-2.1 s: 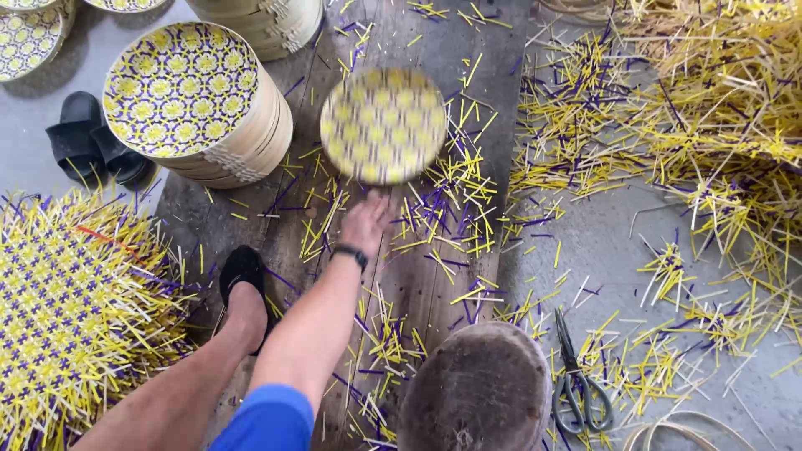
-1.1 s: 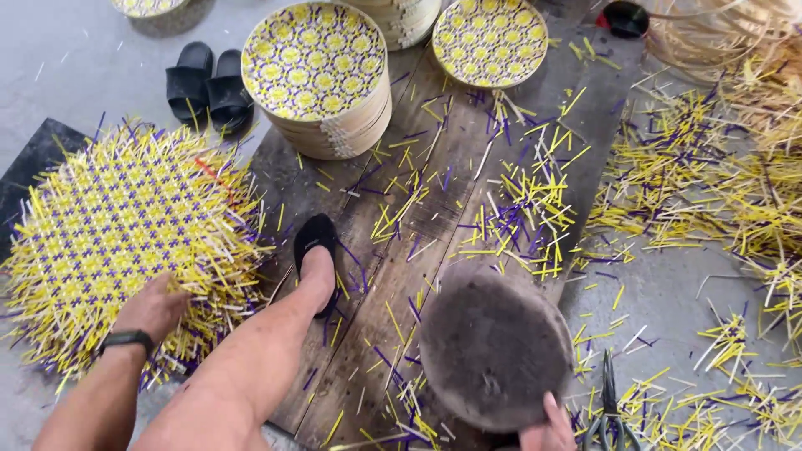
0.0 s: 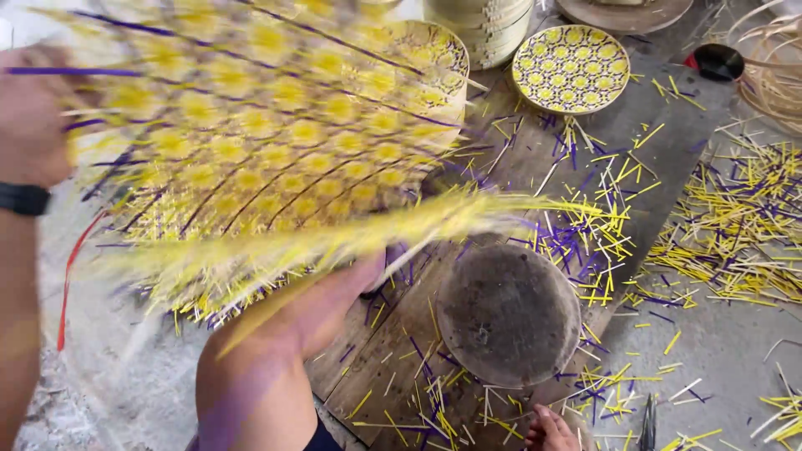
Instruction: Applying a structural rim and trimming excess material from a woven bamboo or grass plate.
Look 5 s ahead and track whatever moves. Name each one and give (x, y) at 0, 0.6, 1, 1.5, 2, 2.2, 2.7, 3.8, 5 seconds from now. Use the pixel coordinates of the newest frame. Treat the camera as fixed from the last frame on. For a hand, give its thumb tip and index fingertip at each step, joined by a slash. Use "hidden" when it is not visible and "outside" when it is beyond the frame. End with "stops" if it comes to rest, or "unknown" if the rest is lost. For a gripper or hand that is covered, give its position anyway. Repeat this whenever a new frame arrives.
yellow and purple woven mat: (257, 119) (402, 138) (568, 160) (507, 313) (510, 314) (504, 316) (502, 311) (518, 291) (506, 308)
yellow and purple woven mat: (320, 238) (288, 290) (288, 290) (258, 230) (223, 221) (212, 218) (228, 250) stops
bamboo rim hoop: hidden hidden hidden hidden hidden hidden hidden outside (566, 324)
left hand: (85, 98)/(98, 87) (290, 366)/(298, 350) (482, 304)/(498, 293) (394, 274)/(430, 240) (399, 272)/(437, 229) (405, 284)/(444, 238) (463, 372)/(526, 316) (555, 366)/(560, 328) (483, 255)/(494, 268)
right hand: (546, 409)/(539, 408) (545, 406)/(537, 404) (628, 414)/(579, 383) (552, 410)/(551, 404) (557, 397)/(561, 387) (559, 389)/(564, 378) (557, 394)/(560, 383) outside (666, 393)/(667, 374)

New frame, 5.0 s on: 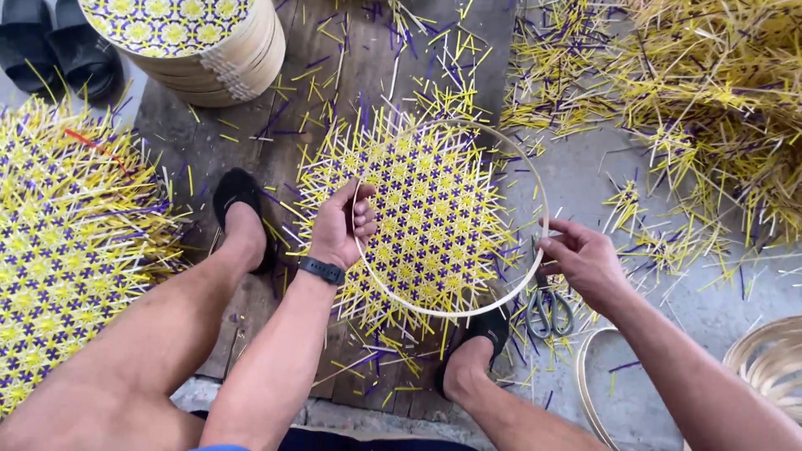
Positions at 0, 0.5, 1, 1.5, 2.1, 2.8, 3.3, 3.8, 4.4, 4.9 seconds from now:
bamboo rim hoop: (451, 218) (396, 220) (398, 225) (396, 226) (398, 228) (403, 220) (407, 210) (402, 224) (397, 228) (401, 233)
left hand: (351, 182)/(367, 192) (327, 211)/(321, 200) (328, 218)/(320, 212) (328, 222)/(322, 214) (331, 222)/(324, 214) (347, 198)/(338, 179) (400, 148)/(407, 147) (403, 157)/(406, 153) (409, 157)/(399, 166) (425, 159)/(394, 170)
right hand: (542, 240)/(539, 223) (463, 231)/(468, 216) (464, 233)/(472, 228) (465, 233)/(470, 229) (465, 234)/(471, 231) (401, 268)/(420, 211) (372, 283)/(372, 235) (397, 224)/(398, 205) (432, 163)/(440, 162) (458, 179)/(456, 200)

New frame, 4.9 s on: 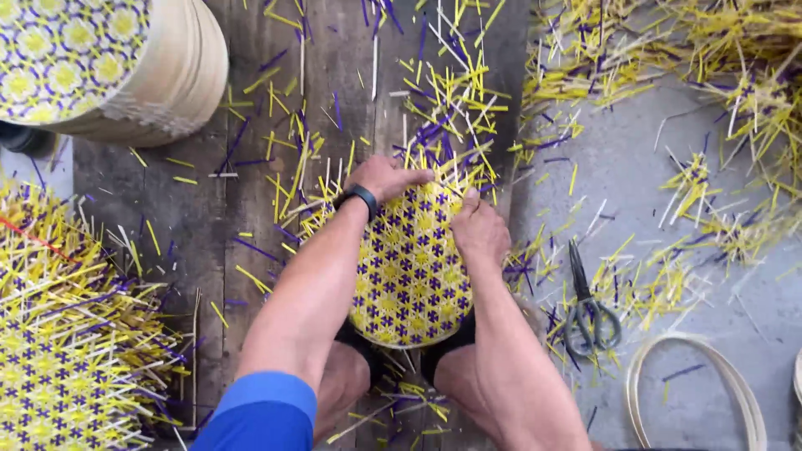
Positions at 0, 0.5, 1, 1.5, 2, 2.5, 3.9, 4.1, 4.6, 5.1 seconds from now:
round wooden mold with two handles: hidden hidden hidden hidden hidden (456, 263) (430, 280) (421, 279) (417, 277) (422, 290)
yellow and purple woven mat: (411, 261) (409, 261) (398, 229) (411, 243) (402, 248) (453, 345) (435, 350) (417, 210) (431, 351) (438, 364)
bamboo rim hoop: (411, 263) (409, 264) (397, 234) (411, 250) (402, 254) (457, 270) hidden hidden hidden hidden
large gray-handled scissors: (585, 302) (585, 302) (585, 302) (585, 302) (585, 302) (585, 302) (617, 321) (499, 305) (603, 313) (561, 306)
left hand: (431, 174)/(396, 185) (356, 183)/(348, 181) (310, 178)/(313, 186) (330, 232)/(327, 234) (309, 228)/(322, 234) (354, 240)/(375, 233) (449, 319)/(441, 254) (469, 316)/(442, 261) (429, 325)/(444, 274) (452, 314)/(443, 244)
right hand: (474, 192)/(474, 210) (452, 187)/(456, 191) (540, 178)/(536, 177) (532, 283)/(542, 294) (493, 216)/(482, 235) (565, 278)/(535, 272) (555, 327)/(554, 319) (491, 318)/(491, 328) (563, 332)/(561, 341) (532, 318)/(544, 337)

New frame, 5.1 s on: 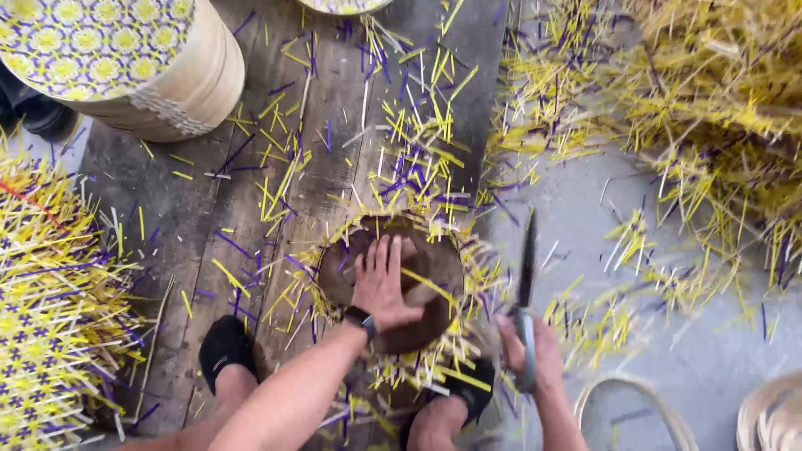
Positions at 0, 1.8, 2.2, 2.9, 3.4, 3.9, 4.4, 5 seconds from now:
round wooden mold with two handles: (391, 283) (437, 272) (436, 283) (421, 275) (420, 281) (417, 276) (406, 276) (402, 278)
yellow and purple woven mat: (401, 357) (433, 347) (385, 325) (357, 279) (360, 259) (364, 238) (389, 215) (402, 215)
large gray-handled scissors: (524, 307) (499, 289) (499, 271) (502, 280) (504, 296) (511, 287) (498, 282) (479, 273)
left hand: (418, 307)/(413, 236) outside/(566, 365) (472, 346)/(451, 283) (442, 318)/(438, 290) (424, 332)/(426, 302) (414, 340)/(411, 309) (446, 292)/(405, 252) (437, 313)/(410, 248)
right hand: (494, 314)/(506, 336) (509, 307)/(518, 306) (504, 293)/(528, 279) (499, 304)/(526, 294) (506, 309)/(525, 305) (511, 311)/(529, 295) (494, 294)/(515, 285) (490, 281)/(503, 261)

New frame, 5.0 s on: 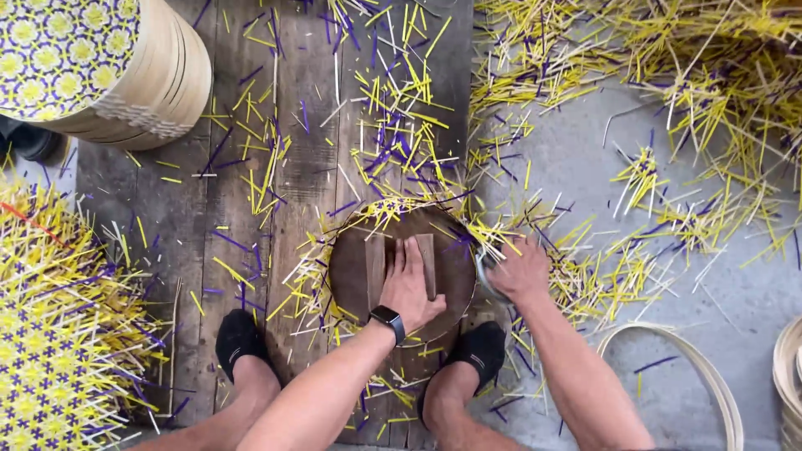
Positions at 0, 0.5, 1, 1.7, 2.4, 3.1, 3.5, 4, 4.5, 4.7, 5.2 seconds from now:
round wooden mold with two handles: (401, 271) (396, 280) (400, 276) (402, 275) (399, 275) (384, 272) (387, 270) (387, 278) (390, 270) (387, 269) (393, 276)
yellow and purple woven mat: (395, 208) (396, 216) (414, 209) (406, 203) (420, 203) (423, 208) hidden hidden hidden hidden hidden
large gray-handled scissors: (484, 257) (508, 275) (499, 269) (479, 261) (493, 267) (467, 256) (476, 260) (472, 257) (544, 263) (527, 319) (596, 256)
left hand: (442, 302)/(407, 240) (424, 315)/(412, 246) (404, 324)/(427, 258) (394, 322)/(428, 279) (383, 323)/(414, 302) (437, 278)/(377, 242) (433, 293)/(384, 240) (421, 310)/(394, 246) (413, 322)/(403, 250) (414, 321)/(403, 249) (415, 236)/(407, 216)
right hand: (496, 264)/(509, 243) (506, 292)/(534, 274) (504, 275)/(516, 261) (482, 259)/(491, 245) (498, 281)/(511, 278) (472, 265)/(494, 256) (477, 268)/(500, 253) (480, 267)/(491, 252) (538, 287)/(554, 289) (534, 327)/(555, 331) (576, 273)/(601, 284)

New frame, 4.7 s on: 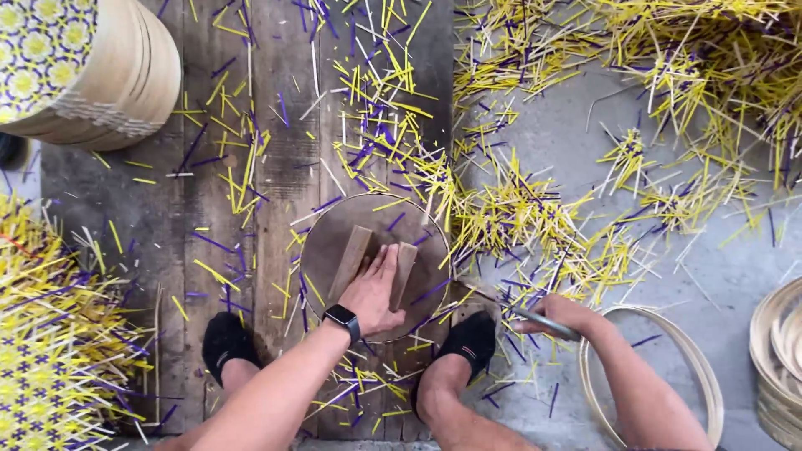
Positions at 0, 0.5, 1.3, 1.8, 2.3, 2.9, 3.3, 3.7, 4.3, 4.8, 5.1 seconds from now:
round wooden mold with two handles: (375, 266) (381, 272) (383, 279) (370, 276) (373, 270) (377, 263) (378, 244) (396, 248) (441, 264) (459, 331) (463, 336)
yellow and purple woven mat: hidden hidden hidden hidden hidden hidden hidden (382, 212) (441, 236) (310, 234) (326, 215)
bamboo rim hoop: (375, 266) (381, 272) (383, 279) (370, 276) (373, 270) (377, 263) (378, 244) (384, 228) (432, 257) (309, 235) (325, 216)
large gray-handled scissors: (516, 311) (584, 245) (541, 259) stops
left hand: (403, 317)/(390, 244) (402, 231)/(393, 211) (439, 225)/(430, 221) (319, 231)/(312, 224) (309, 258)/(299, 267) (331, 302)/(339, 301) (355, 305)/(359, 302) (338, 301)/(335, 259) (431, 263)/(426, 231) (233, 259)/(247, 254) (311, 271)/(317, 267)
right hand: (524, 318)/(545, 321) (565, 262)/(590, 273) (454, 285)/(455, 290) (435, 300)/(443, 295) (438, 297)/(446, 302) (440, 298)/(434, 297) (430, 293)/(429, 292) (427, 255)/(413, 253) (434, 272)/(426, 257) (505, 334)/(484, 320) (512, 348)/(493, 330)

